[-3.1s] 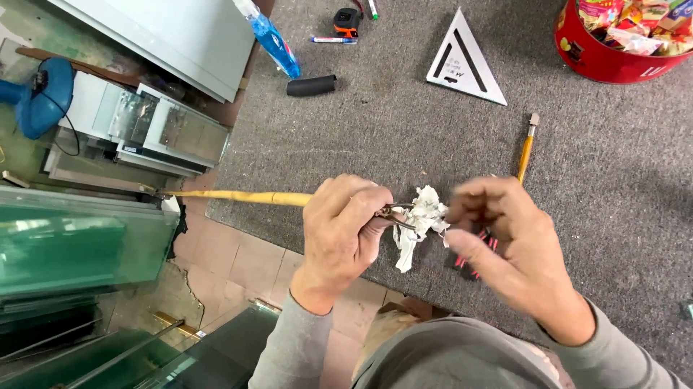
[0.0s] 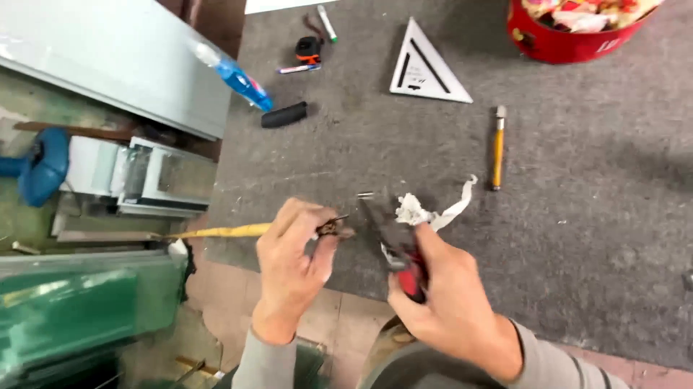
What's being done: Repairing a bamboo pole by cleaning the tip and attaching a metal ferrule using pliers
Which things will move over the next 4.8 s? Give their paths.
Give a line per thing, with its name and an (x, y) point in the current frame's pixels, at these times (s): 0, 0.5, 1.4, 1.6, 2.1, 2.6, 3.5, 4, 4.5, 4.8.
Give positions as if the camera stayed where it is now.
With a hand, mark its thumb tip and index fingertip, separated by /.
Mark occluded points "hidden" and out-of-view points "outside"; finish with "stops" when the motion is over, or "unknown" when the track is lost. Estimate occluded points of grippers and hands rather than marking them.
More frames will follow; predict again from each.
red and black pliers: (401, 259) (466, 223) (533, 261) (489, 278) (392, 250) (393, 257) (476, 245) (435, 267) (378, 258) (371, 252)
left hand: (341, 228)/(344, 221) (357, 244)/(345, 199) (344, 241)/(345, 222) (334, 226)/(333, 221) (340, 242)/(338, 231) (342, 233)/(343, 224) (353, 245)/(335, 221) (356, 223)/(330, 221) (352, 208)/(326, 225) (338, 198)/(321, 220)
right hand: (412, 278)/(426, 265) (418, 247)/(423, 227) (446, 254)/(458, 240) (427, 269)/(448, 262) (405, 272)/(420, 271) (415, 271)/(425, 252) (438, 252)/(460, 246) (410, 270)/(431, 263) (395, 276)/(405, 262) (390, 272)/(401, 256)

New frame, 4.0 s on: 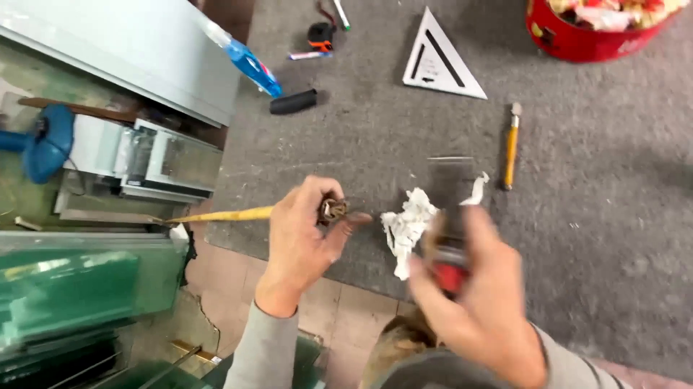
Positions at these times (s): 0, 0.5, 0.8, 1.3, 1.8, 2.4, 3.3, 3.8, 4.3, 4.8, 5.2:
bamboo pole with metal ferrule: (254, 214) (266, 219) (258, 216) (259, 206) (259, 207) (252, 204) (226, 225) (231, 227) (219, 227) (253, 215) (249, 210)
red and black pliers: (450, 249) (390, 239) (383, 234) (458, 239) (513, 226) (462, 233) hidden hidden (476, 248) (491, 237) (546, 266)
left hand: (367, 204)/(341, 201) (363, 189)/(337, 205) (349, 178)/(332, 199) (343, 175)/(333, 192) (358, 185)/(332, 183) (318, 201)/(342, 193) (361, 237)/(318, 205) (361, 241)/(321, 212) (344, 247)/(323, 199) (334, 217)/(326, 226) (327, 210)/(320, 217)
right hand: (423, 252)/(445, 245) (405, 259)/(416, 245) (399, 256)/(411, 239) (427, 248)/(454, 244) (428, 238)/(452, 242) (466, 252)/(478, 233) (341, 211)/(336, 210) (336, 215)/(338, 217) (427, 205)/(423, 199) (501, 257)/(507, 238) (523, 261)/(535, 262)

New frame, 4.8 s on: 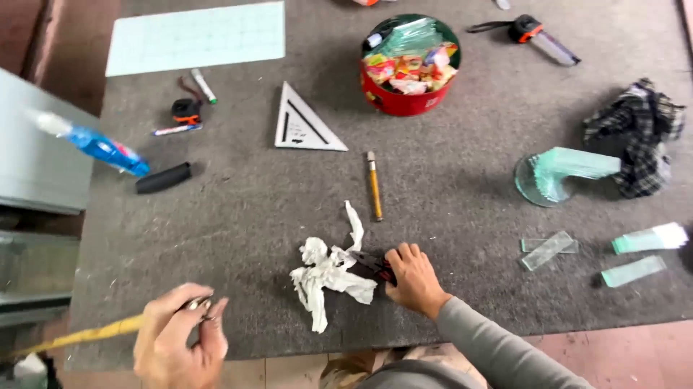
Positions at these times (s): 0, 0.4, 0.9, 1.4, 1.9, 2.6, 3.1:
bamboo pole with metal ferrule: (108, 330) (102, 325) (71, 369) (80, 352) (81, 343) (72, 356) (78, 361)
red and black pliers: (379, 269) (422, 283) (380, 274) (320, 283) (303, 290) (301, 307) (314, 315)
left hand: (214, 300)/(207, 312) (206, 295)/(200, 304) (201, 334)/(203, 303) (207, 317)/(204, 302) (207, 319)/(208, 290) (214, 314)/(215, 295) (206, 328)/(213, 300)
right hand: (393, 283)/(392, 265) (407, 283)/(415, 281) (373, 271)/(362, 256) (332, 277)/(325, 255) (313, 285)/(302, 269) (325, 298)/(322, 275) (322, 300)/(312, 282)

